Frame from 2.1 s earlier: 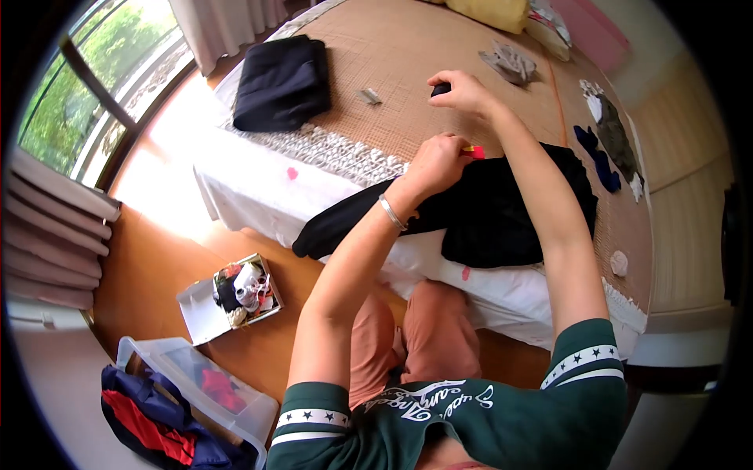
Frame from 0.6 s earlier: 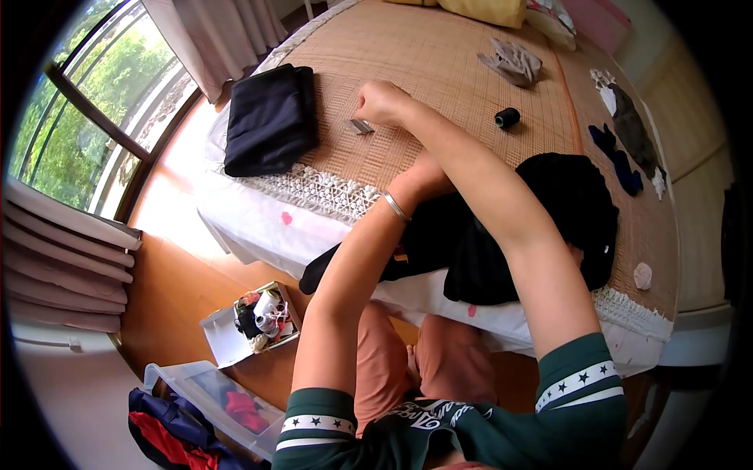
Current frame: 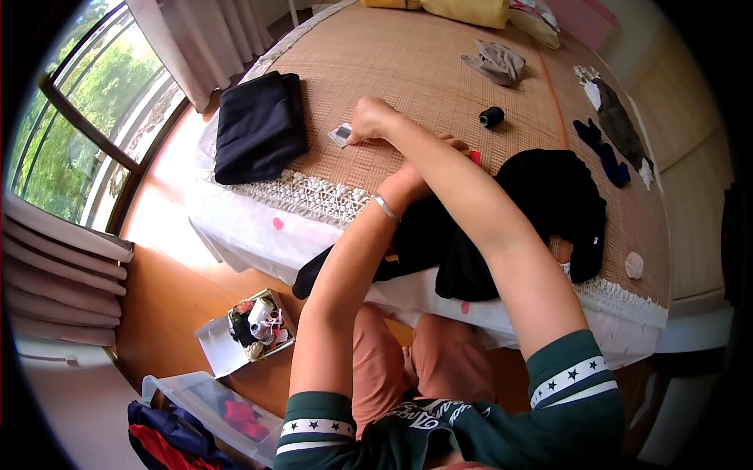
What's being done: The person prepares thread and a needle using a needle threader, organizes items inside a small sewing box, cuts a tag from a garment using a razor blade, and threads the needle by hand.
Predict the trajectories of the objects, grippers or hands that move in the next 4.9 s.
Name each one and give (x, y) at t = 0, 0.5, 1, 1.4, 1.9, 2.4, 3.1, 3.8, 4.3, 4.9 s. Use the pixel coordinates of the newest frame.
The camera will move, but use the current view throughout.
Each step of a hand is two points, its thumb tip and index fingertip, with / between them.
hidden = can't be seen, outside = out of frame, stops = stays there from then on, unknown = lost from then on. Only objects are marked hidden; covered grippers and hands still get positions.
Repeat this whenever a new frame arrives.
red and yellow thread snips: (474, 156) (468, 158) (462, 160) (461, 146) stops
small silver needle packet: (345, 133) (366, 106) (531, 104) (531, 126) (532, 139) (509, 147) (500, 121) (510, 111) stops
small white paper wrapper: (338, 137) (324, 165) stops
left hand: (466, 174)/(470, 153) (467, 171)/(470, 155) (471, 163)/(474, 155) (496, 148)/(471, 140) (493, 152)/(481, 150) (485, 140)/(481, 145) (492, 124)/(483, 120) (506, 119)/(506, 126) stops
right hand: (347, 141)/(360, 124) (364, 117)/(368, 108) (530, 107)/(526, 106) (537, 120)/(529, 120) (534, 130)/(529, 123) (509, 140)/(510, 140) (500, 122)/(502, 124) (510, 114)/(512, 116) (519, 115)/(522, 119) (519, 114)/(522, 118)

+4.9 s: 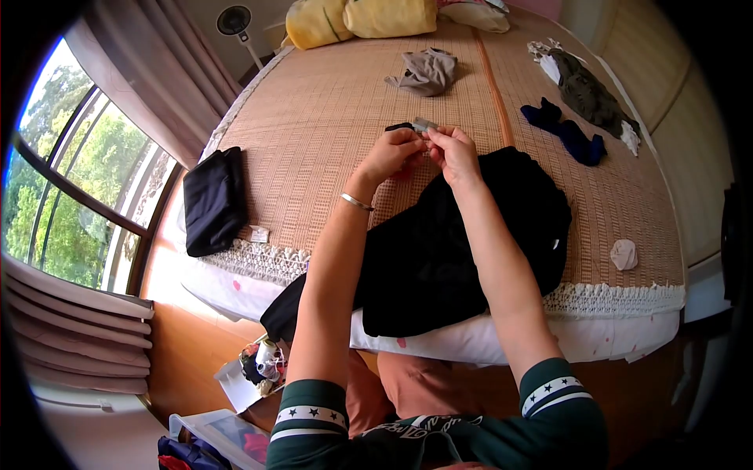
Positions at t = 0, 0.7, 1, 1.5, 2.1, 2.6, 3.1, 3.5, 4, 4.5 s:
red and yellow thread snips: (381, 180) (381, 180) (381, 180) (381, 180) (381, 180) (381, 180) (381, 180) (381, 180) (387, 169) (336, 161)
small silver needle packet: (424, 126) (313, 144) (249, 223) (252, 227) (264, 235) stops
left hand: (420, 140)/(422, 146) (417, 146)/(415, 131) (422, 145)/(420, 143) (421, 145)/(420, 143) (419, 144)/(418, 142) (425, 145)/(422, 137) (410, 128)/(407, 122) (375, 155)/(367, 132) (381, 178)/(375, 166) (337, 168)/(326, 167)
right hand: (430, 128)/(436, 131) (325, 142)/(328, 136) (253, 217)/(253, 213) (253, 211)/(247, 219) (257, 224)/(255, 225) (255, 178)/(260, 171) (447, 139)/(446, 132) (420, 189)/(434, 180) (411, 191)/(420, 191) (420, 194)/(429, 196)

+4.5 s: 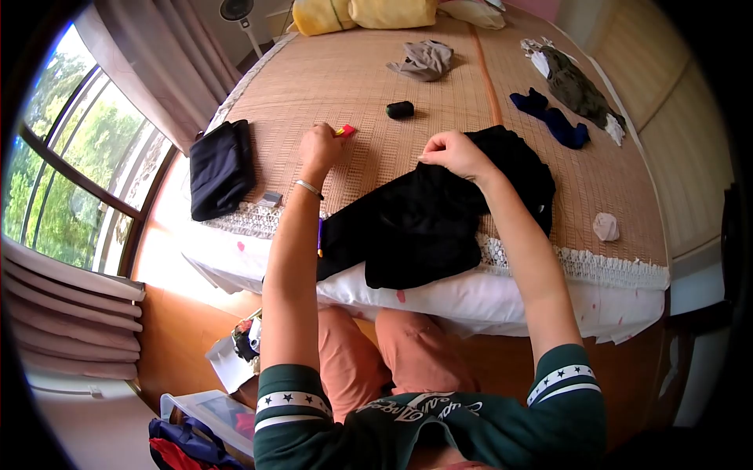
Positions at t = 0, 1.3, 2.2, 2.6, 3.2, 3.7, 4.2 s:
length of black thread: hidden hidden hidden hidden (502, 336) (463, 338) hidden
left hand: (343, 138)/(333, 137) (461, 347)/(463, 347) (484, 342)/(486, 345) (475, 321)/(483, 323) (443, 307)/(456, 310) (428, 303)/(441, 304) (393, 315)/(395, 303)
right hand: (421, 158)/(428, 161) (506, 354)/(508, 352) (597, 319)/(600, 319) (608, 332)/(603, 333) (502, 340)/(491, 342) (461, 347)/(457, 352) (485, 363)/(488, 365)

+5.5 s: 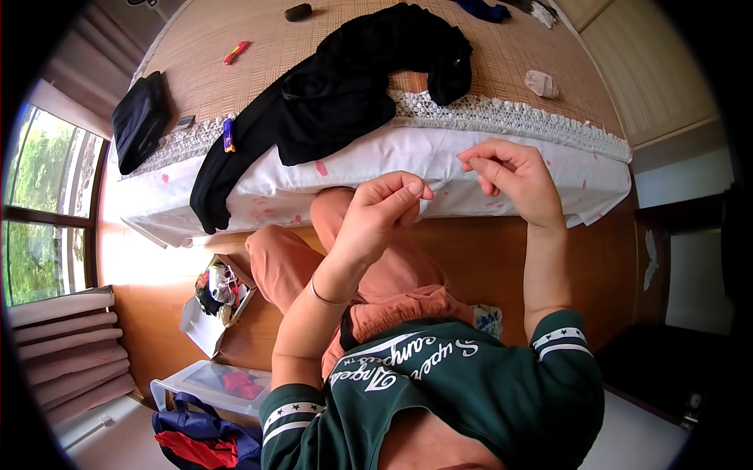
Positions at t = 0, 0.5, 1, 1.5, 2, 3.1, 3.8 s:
sewing needle: (433, 181) (425, 185) (422, 184) (411, 182) (403, 183) (399, 185) (388, 184)
length of black thread: (456, 168) (433, 182) (427, 181) (416, 177) (407, 164) (397, 168) (388, 171)
left hand: (418, 183)/(429, 197) (413, 186)/(421, 202) (413, 188)/(424, 197) (398, 179)/(407, 193) (390, 179)/(400, 193) (391, 184)/(398, 193) (374, 180)/(383, 192)
right hand: (475, 162)/(463, 160) (445, 184)/(436, 181) (437, 185)/(433, 183) (432, 177)/(427, 177) (431, 165)/(421, 159) (417, 183)/(408, 180) (410, 180)/(408, 181)

